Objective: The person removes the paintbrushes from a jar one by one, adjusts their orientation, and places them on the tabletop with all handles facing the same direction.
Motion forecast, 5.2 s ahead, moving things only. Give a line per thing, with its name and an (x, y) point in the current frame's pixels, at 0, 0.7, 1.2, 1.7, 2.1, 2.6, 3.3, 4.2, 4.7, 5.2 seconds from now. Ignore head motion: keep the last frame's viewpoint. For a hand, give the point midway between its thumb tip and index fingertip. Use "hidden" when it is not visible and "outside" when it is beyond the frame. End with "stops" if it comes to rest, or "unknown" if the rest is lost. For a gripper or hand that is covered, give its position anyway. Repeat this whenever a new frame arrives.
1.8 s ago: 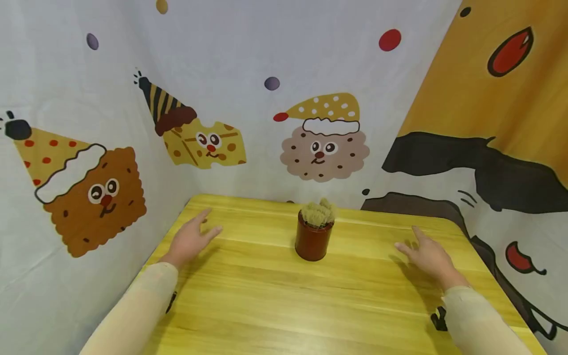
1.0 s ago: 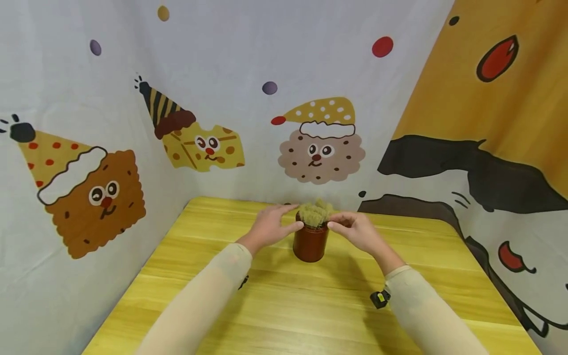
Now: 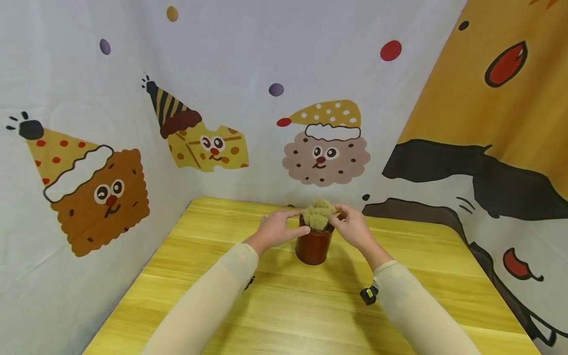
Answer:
yellow-handled paintbrush: hidden (323, 206) (334, 193) (354, 192) (359, 212) (343, 253) (345, 270) (341, 270) stops
right hand: (331, 211) (331, 200) (346, 179) (371, 170) (373, 188) (353, 223) (353, 245) (344, 250) (344, 247) (352, 222)

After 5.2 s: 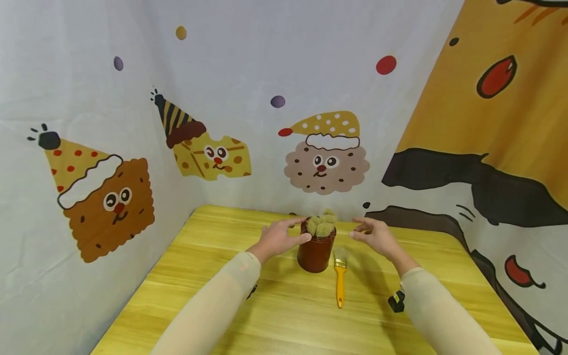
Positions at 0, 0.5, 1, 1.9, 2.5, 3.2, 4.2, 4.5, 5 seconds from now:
yellow-handled paintbrush: hidden hidden hidden (319, 222) (328, 212) (362, 209) (359, 274) (358, 277) (356, 277)
right hand: (353, 228) (339, 228) (328, 229) (319, 222) (337, 194) (376, 188) (360, 249) (359, 252) (357, 256)

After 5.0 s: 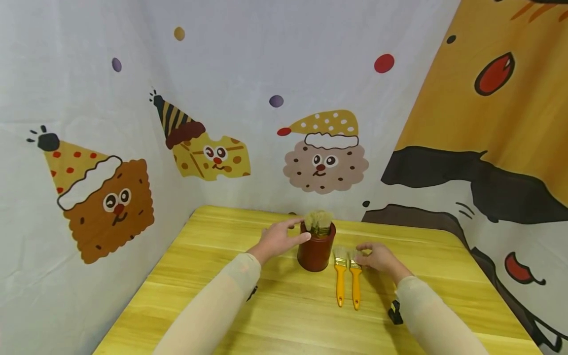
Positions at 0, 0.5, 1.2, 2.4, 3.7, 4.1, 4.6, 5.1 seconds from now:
yellow-handled paintbrush: hidden hidden hidden hidden (320, 223) (330, 217) (358, 210) (371, 242)
right hand: (357, 255) (357, 255) (358, 255) (338, 224) (319, 221) (334, 199) (365, 191) (375, 217)

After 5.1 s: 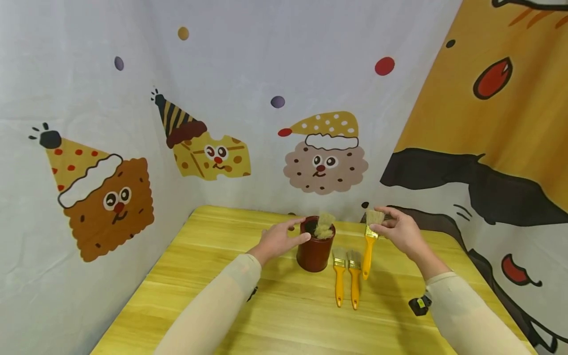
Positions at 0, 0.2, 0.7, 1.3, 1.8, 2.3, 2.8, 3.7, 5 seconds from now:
yellow-handled paintbrush: (370, 243) (370, 256) (370, 276) (371, 280) (373, 281) (371, 281) (371, 282) (371, 281) (368, 285)
right hand: (375, 218) (373, 231) (370, 250) (371, 257) (373, 261) (373, 261) (372, 261) (372, 261) (379, 241)

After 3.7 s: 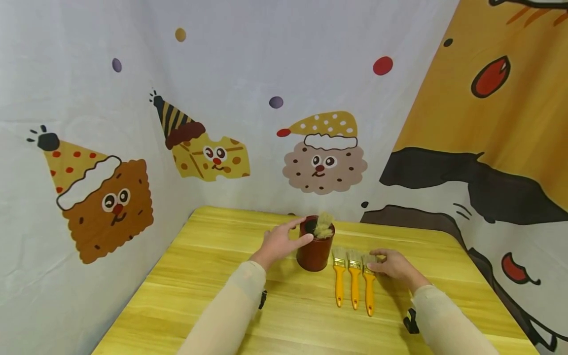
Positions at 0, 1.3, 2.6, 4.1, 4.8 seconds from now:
yellow-handled paintbrush: hidden hidden (325, 219) (320, 214) (344, 197)
right hand: (372, 261) (379, 241) (327, 214) (317, 210) (351, 180)

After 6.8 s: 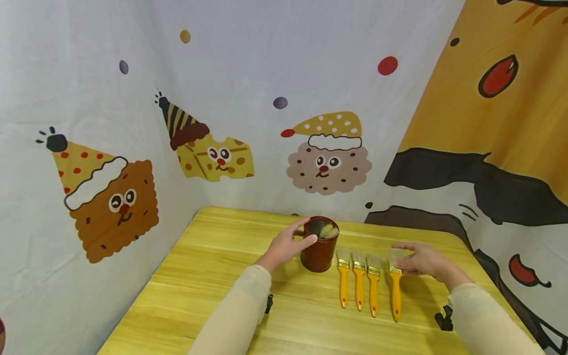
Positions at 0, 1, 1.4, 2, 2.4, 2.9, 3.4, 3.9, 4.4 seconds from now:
right hand: (395, 257) (388, 264) (390, 266) (389, 266) (388, 266) (389, 266) (388, 265) (389, 263) (402, 238)

